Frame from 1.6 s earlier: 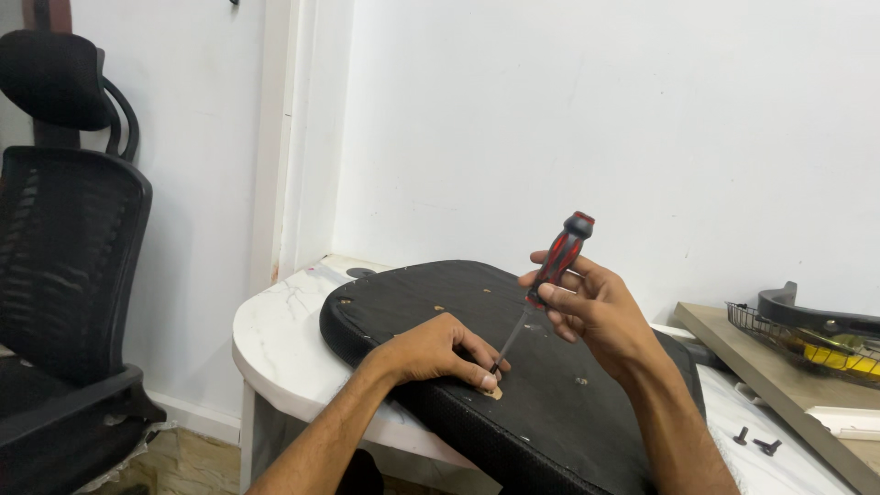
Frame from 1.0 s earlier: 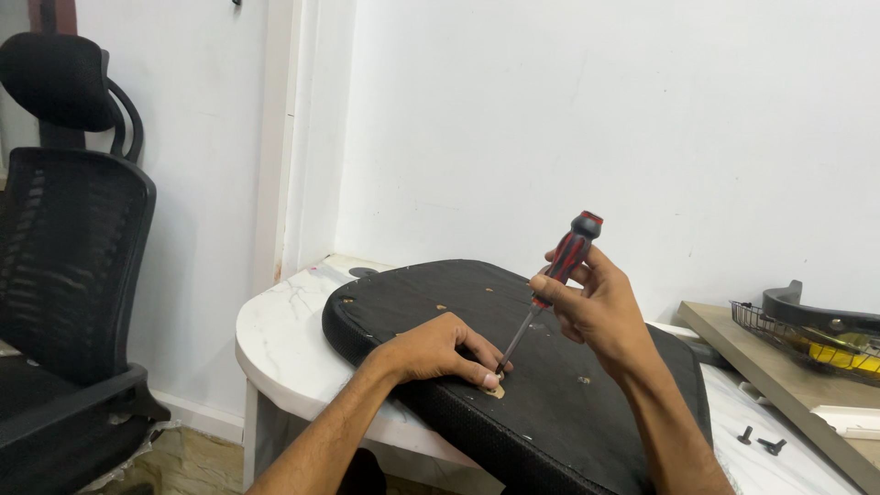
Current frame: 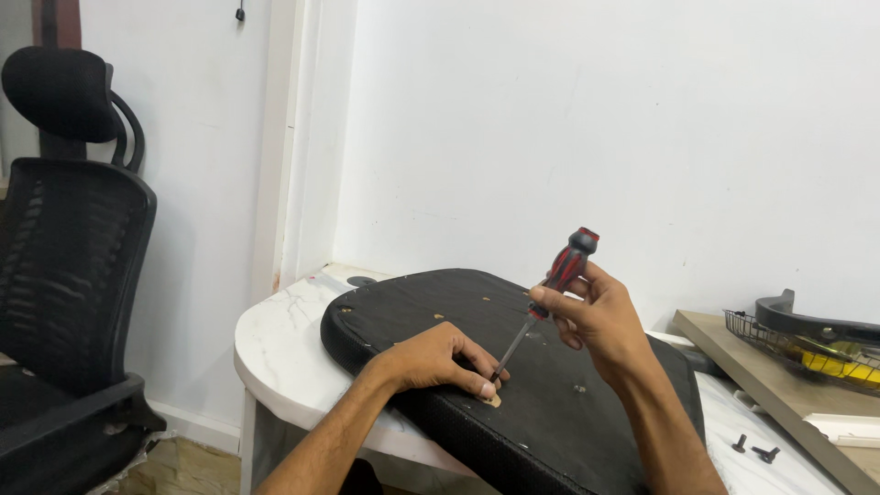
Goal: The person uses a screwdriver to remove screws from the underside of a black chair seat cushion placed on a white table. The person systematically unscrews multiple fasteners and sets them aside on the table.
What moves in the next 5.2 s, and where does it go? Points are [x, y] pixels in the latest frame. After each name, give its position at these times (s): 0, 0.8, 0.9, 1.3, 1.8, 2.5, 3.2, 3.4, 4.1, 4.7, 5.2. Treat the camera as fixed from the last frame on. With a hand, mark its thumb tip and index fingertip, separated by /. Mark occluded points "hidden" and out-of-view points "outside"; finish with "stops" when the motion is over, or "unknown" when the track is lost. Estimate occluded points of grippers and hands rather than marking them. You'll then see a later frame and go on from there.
red and black screwdriver: [549, 294] [553, 294] [548, 292] [549, 293] [549, 293] [540, 289] [534, 286] stops
left hand: [490, 398]/[494, 390] [491, 401]/[495, 390] [490, 402]/[494, 391] [489, 400]/[495, 391] [489, 400]/[493, 390] [486, 394]/[490, 385] [492, 371]/[493, 369] [488, 388]/[492, 379] [484, 375]/[493, 372] [479, 381]/[493, 376] [478, 384]/[485, 387]
right hand: [536, 293]/[550, 283] [531, 299]/[545, 278] [534, 300]/[532, 277] [535, 301]/[544, 287] [524, 296]/[542, 273] [523, 291]/[537, 276] [510, 297]/[529, 277] [514, 298]/[540, 281] [508, 294]/[535, 270] [518, 299]/[539, 280] [517, 297]/[523, 269]

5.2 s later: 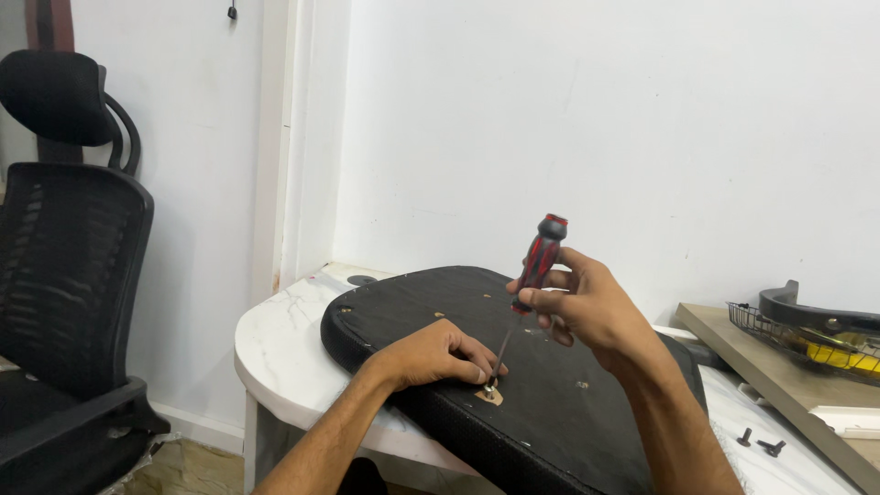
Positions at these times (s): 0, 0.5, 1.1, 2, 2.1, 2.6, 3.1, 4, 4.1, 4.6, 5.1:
red and black screwdriver: [531, 282] [547, 290] [548, 291] [541, 288] [532, 285] [544, 289] [542, 288] [524, 286] [537, 288] [529, 287] [538, 291]
right hand: [518, 293]/[524, 264] [521, 289]/[546, 283] [527, 292]/[549, 271] [515, 291]/[543, 275] [513, 295]/[521, 279] [523, 296]/[542, 274] [528, 301]/[544, 287] [506, 302]/[516, 285] [513, 289]/[538, 283] [516, 300]/[526, 287] [519, 302]/[543, 273]

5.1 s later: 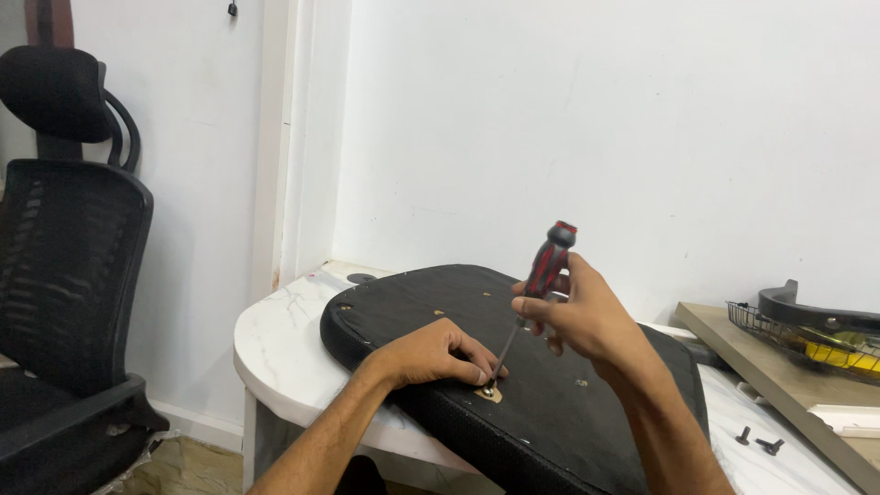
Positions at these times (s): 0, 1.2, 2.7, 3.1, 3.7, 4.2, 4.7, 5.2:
red and black screwdriver: [536, 289] [539, 289] [519, 288] [526, 289] [517, 289] [541, 295] stops
right hand: [517, 300]/[542, 271] [522, 302]/[552, 295] [501, 298]/[505, 270] [510, 304]/[528, 283] [507, 303]/[513, 286] [516, 296]/[547, 289] [516, 301]/[532, 295] [516, 291]/[531, 273]

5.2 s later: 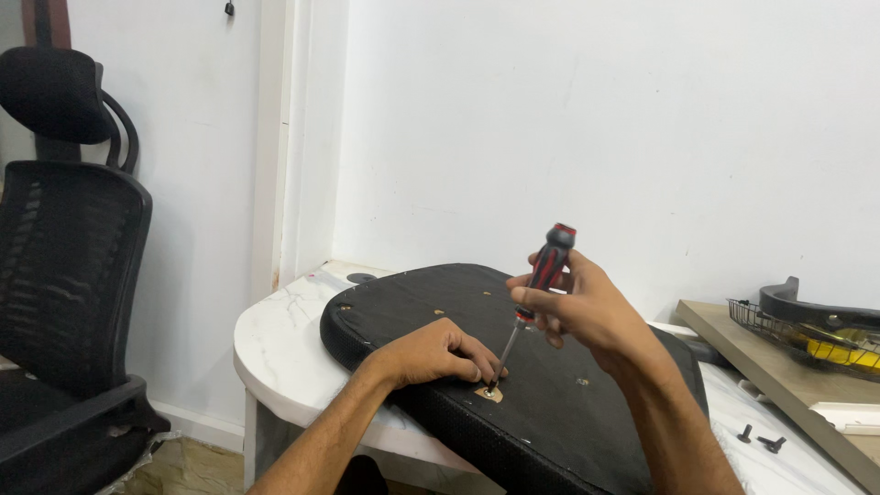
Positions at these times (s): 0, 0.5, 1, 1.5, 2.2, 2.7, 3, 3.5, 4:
right hand: [516, 291]/[531, 272] [519, 294]/[542, 278] [532, 297]/[532, 268] [534, 295]/[551, 287] [535, 290]/[542, 268] [538, 297]/[563, 290] [528, 297]/[551, 295] [528, 298]/[526, 271] [530, 302]/[544, 286]

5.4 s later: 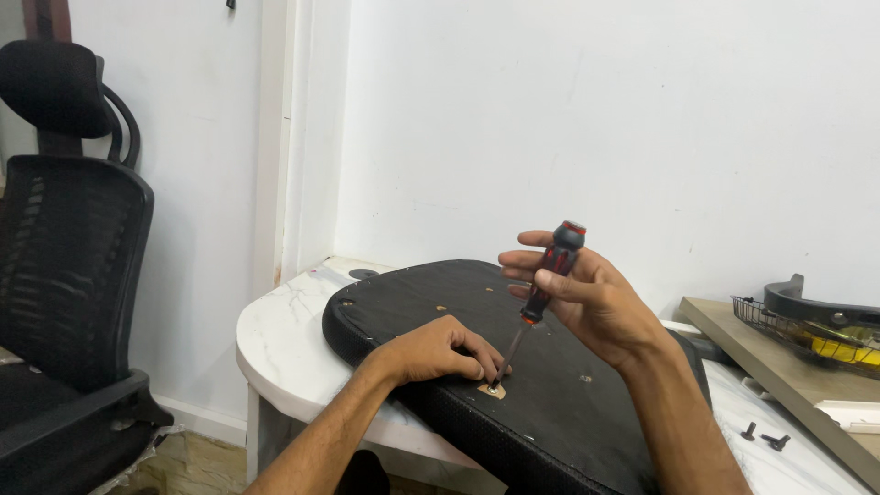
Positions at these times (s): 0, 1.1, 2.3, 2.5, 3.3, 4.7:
red and black screwdriver: [540, 292] [529, 289] [540, 290] [539, 290] [520, 280] [541, 293]
left hand: [476, 378]/[492, 382] [490, 393]/[496, 385] [492, 352]/[495, 365] [469, 329]/[444, 345] [551, 240]/[541, 257] [504, 388]/[492, 384]
right hand: [539, 278]/[526, 243] [511, 263]/[518, 252] [508, 259]/[538, 260] [530, 278]/[531, 230] [570, 232]/[517, 230] [529, 274]/[544, 251]

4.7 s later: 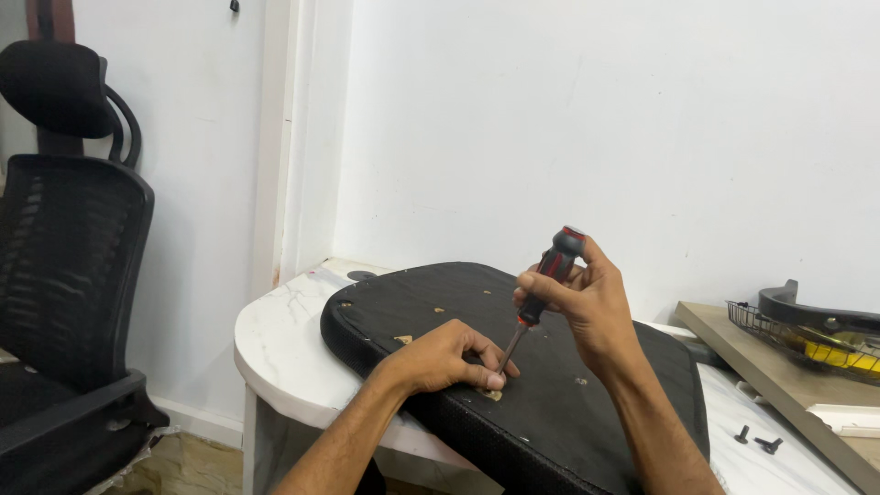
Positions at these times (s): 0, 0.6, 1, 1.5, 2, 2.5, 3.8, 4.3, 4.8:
red and black screwdriver: [539, 296] [537, 291] [532, 293] [530, 292] [527, 291] [528, 290] [567, 311] [642, 341] [711, 451]
left hand: [501, 390]/[489, 386] [499, 387]/[500, 389] [501, 385]/[493, 377] [497, 381]/[503, 382] [501, 385]/[493, 378] [497, 382]/[499, 384] [498, 380]/[501, 374] [421, 318]/[406, 304] [371, 305]/[330, 299]
right hand: [526, 277]/[542, 255] [524, 284]/[536, 260] [532, 288]/[519, 251] [513, 291]/[535, 275] [516, 290]/[509, 272] [507, 294]/[523, 282] [558, 262]/[563, 289] [595, 344]/[630, 347] [646, 439]/[700, 442]

